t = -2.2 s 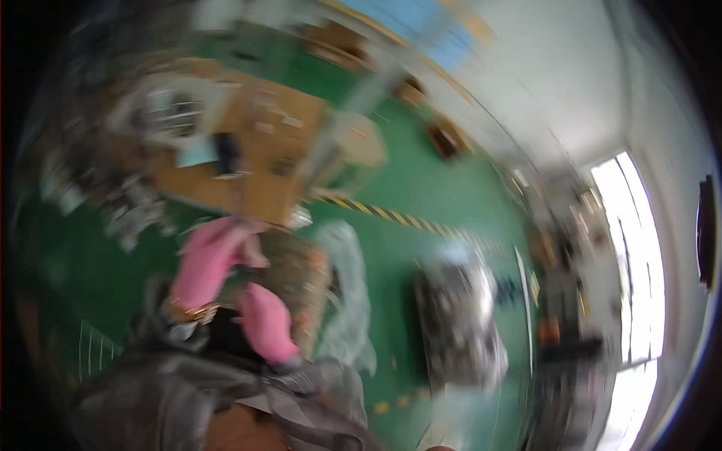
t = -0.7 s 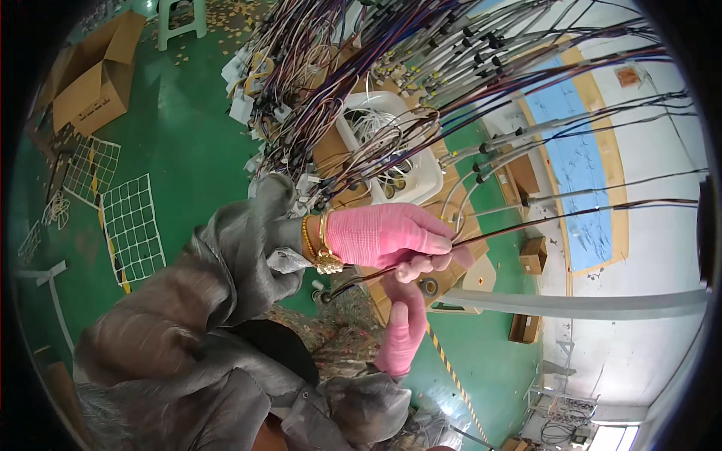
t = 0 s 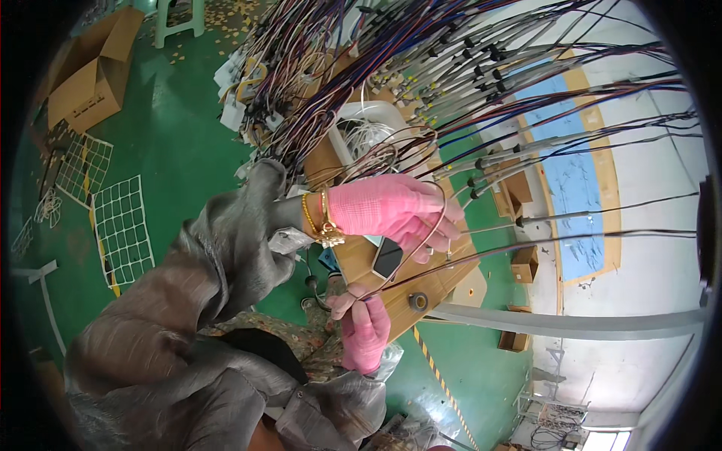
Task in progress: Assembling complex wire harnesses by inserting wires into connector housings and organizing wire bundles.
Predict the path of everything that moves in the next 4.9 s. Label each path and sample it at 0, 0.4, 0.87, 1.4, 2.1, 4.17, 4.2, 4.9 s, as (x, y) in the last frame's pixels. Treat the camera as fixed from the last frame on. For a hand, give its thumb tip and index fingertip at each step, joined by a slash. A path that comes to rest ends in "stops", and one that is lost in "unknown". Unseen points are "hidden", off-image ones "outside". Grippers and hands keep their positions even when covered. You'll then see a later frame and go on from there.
gray tape roll: (417, 301) (417, 301) (417, 301) (417, 301) (417, 301) hidden hidden (291, 323)
wire harness with yellow-rimmed module: (434, 271) (443, 278) (428, 307) (427, 347) (390, 317) (348, 293) (348, 294) (343, 313)
left hand: (446, 203)/(460, 220) (443, 246)/(455, 259) (468, 289)/(459, 302) (444, 296)/(426, 313) (345, 297)/(355, 295) (309, 305)/(311, 282) (309, 318)/(311, 286) (307, 312)/(309, 299)
right hand: (357, 303)/(350, 286) (354, 314)/(345, 296) (386, 339)/(367, 304) (420, 355)/(406, 340) (353, 302)/(360, 279) (291, 314)/(296, 305) (290, 312)/(297, 305) (303, 321)/(305, 308)

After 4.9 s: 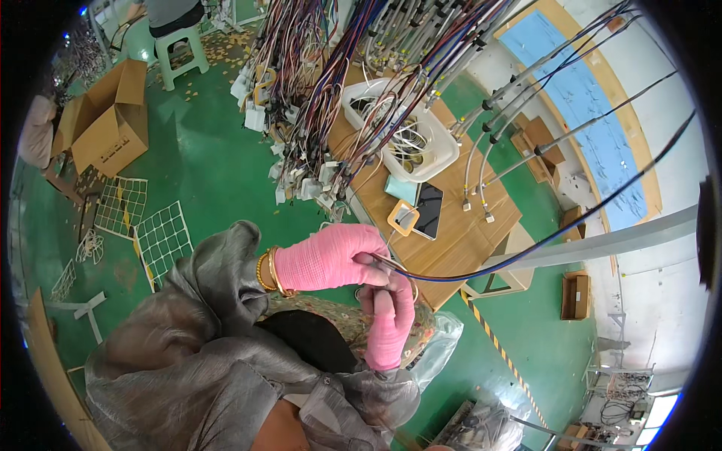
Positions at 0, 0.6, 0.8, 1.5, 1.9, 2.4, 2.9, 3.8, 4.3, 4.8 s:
gray tape roll: (365, 295) (371, 293) (373, 292) (381, 289) (382, 289) (390, 288) (396, 287) (395, 277) (400, 289) (416, 250)
wire harness with yellow-rimmed module: (417, 276) (415, 276) (417, 269) (420, 276) (420, 277) (423, 282) (429, 277) (420, 285) (425, 275) (440, 278)
left hand: (381, 279)/(381, 264) (370, 276)/(375, 270) (371, 271)/(375, 264) (372, 276)/(374, 277) (378, 271)/(374, 276) (378, 280)/(380, 273) (381, 272)/(379, 265) (380, 289)/(376, 281) (384, 280)/(382, 277) (387, 281)/(384, 274)
right hand: (376, 296)/(377, 282) (391, 257)/(388, 251) (397, 260)/(393, 253) (390, 264)/(386, 258) (389, 268)/(386, 262) (400, 297)/(391, 265) (376, 293)/(406, 271) (438, 270)/(463, 264) (370, 297)/(393, 288) (411, 302)/(437, 284)

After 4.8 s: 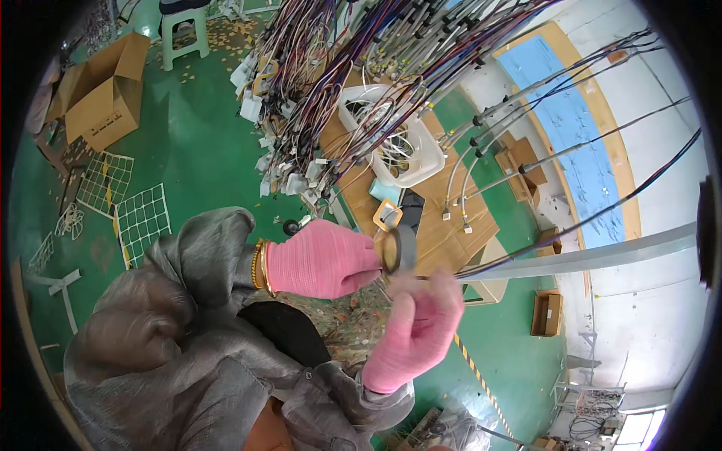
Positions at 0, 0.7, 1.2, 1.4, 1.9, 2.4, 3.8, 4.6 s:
gray tape roll: (398, 249) (378, 295) (385, 270) (393, 269) (391, 305) (382, 292) (435, 247) (435, 247)
wire harness with yellow-rimmed module: (420, 277) (412, 275) (413, 280) (413, 297) (407, 294) (390, 245) (395, 259) (402, 204)
left hand: (368, 276)/(366, 270) (373, 272)/(370, 267) (369, 278)/(364, 274) (368, 292)/(360, 293) (385, 302)/(389, 288) (388, 251)/(387, 253) (374, 255)/(360, 242) (371, 226)/(355, 248)
right hand: (391, 298)/(418, 281) (351, 298)/(372, 287) (375, 310)/(384, 291) (377, 285)/(399, 266) (360, 297)/(389, 280) (367, 290)/(381, 274) (373, 269)/(385, 255) (422, 277)/(410, 254)

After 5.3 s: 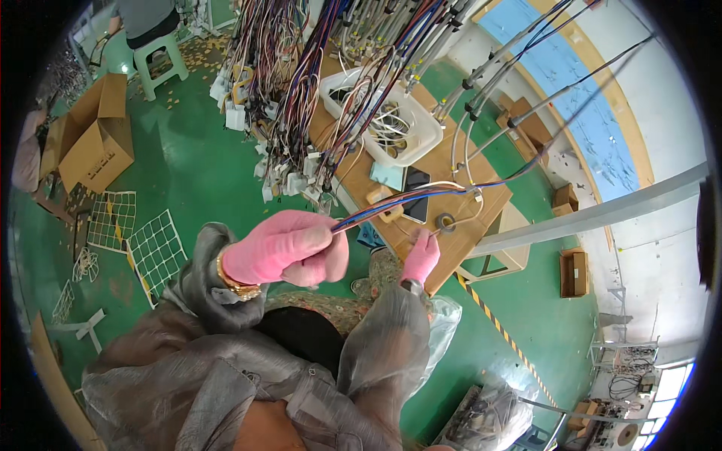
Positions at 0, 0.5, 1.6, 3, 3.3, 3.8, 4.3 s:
wire harness with yellow-rimmed module: (423, 192) (434, 155) (456, 150) (455, 150) (458, 159) (251, 105) (285, 100)
wire harness with yellow-rimmed module: hidden hidden hidden hidden hidden (406, 86) (475, 229)
left hand: (326, 234)/(333, 272) (389, 319)/(404, 302) (396, 301)/(401, 290) (405, 311)/(419, 274) (367, 282)/(386, 252) (42, 219)/(41, 172) (231, 169)/(272, 163)
right hand: (432, 231)/(434, 229) (494, 288)/(472, 308) (411, 318)/(408, 301) (387, 318)/(392, 315) (367, 311)/(368, 308) (366, 162)/(382, 148) (471, 229)/(452, 226)

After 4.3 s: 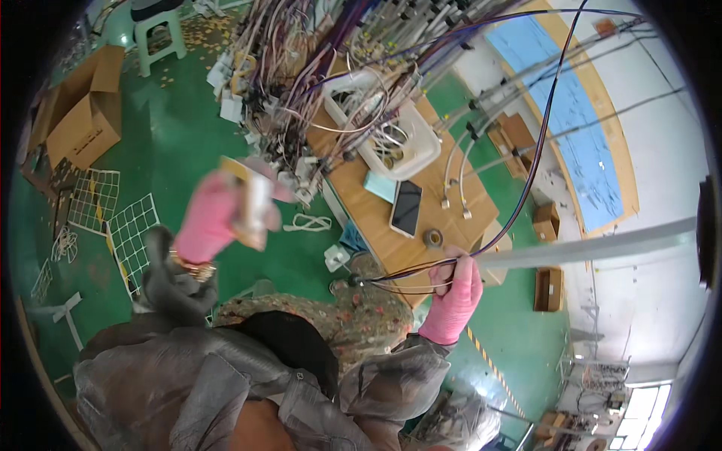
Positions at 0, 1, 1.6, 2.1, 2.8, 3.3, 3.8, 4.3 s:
wire harness with yellow-rimmed module: (296, 107) (479, 214) (397, 161) (403, 190) (407, 178) (398, 165) (393, 165) (395, 172)
wire harness with yellow-rimmed module: (468, 256) (462, 213) (407, 163) (418, 195) (423, 179) (416, 171) stops
left hand: (231, 177)/(275, 174) (304, 110)/(386, 169) (280, 127)/(322, 119) (326, 167)/(351, 163) (379, 288)/(389, 272) (391, 331)/(398, 295) (390, 341)/(399, 301) (375, 345)/(386, 302)
right hand: (464, 255)/(445, 250) (378, 305)/(382, 309) (414, 354)/(435, 355) (386, 365)/(389, 359) (390, 321)/(395, 311) (389, 310)/(401, 304) (397, 325)/(401, 308) (402, 325)/(397, 318)

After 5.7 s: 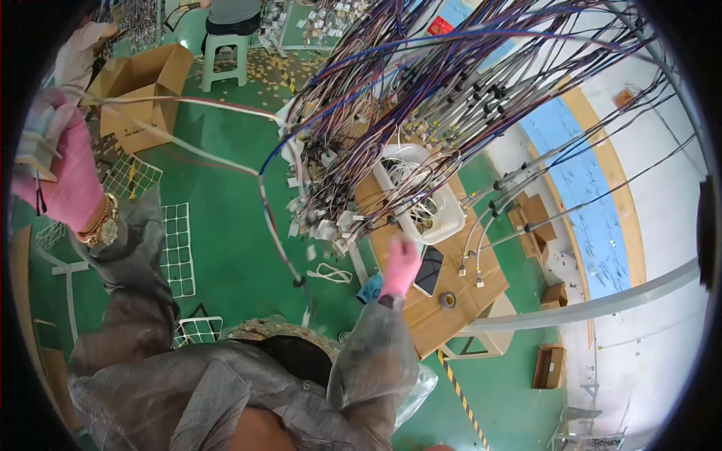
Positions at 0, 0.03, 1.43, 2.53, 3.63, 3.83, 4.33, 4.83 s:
wire harness with yellow-rimmed module: (280, 121) (278, 126) (323, 130) (498, 250) (471, 229) (492, 209) (462, 188) (455, 221)
wire harness with yellow-rimmed module: (259, 175) (255, 179) (301, 164) (463, 213) (451, 228) (449, 220) (447, 201) (439, 222)
wire harness with yellow-rimmed module: (446, 169) (446, 169) (565, 351) (584, 388) (539, 316) (555, 339) (568, 330) (533, 262)
right hand: (386, 237)/(393, 229) (407, 233)/(415, 226) (521, 418)/(528, 412) (538, 444)/(527, 446) (521, 388)/(518, 378) (493, 376)/(481, 370) (550, 420)/(528, 429) (517, 374)/(498, 392)

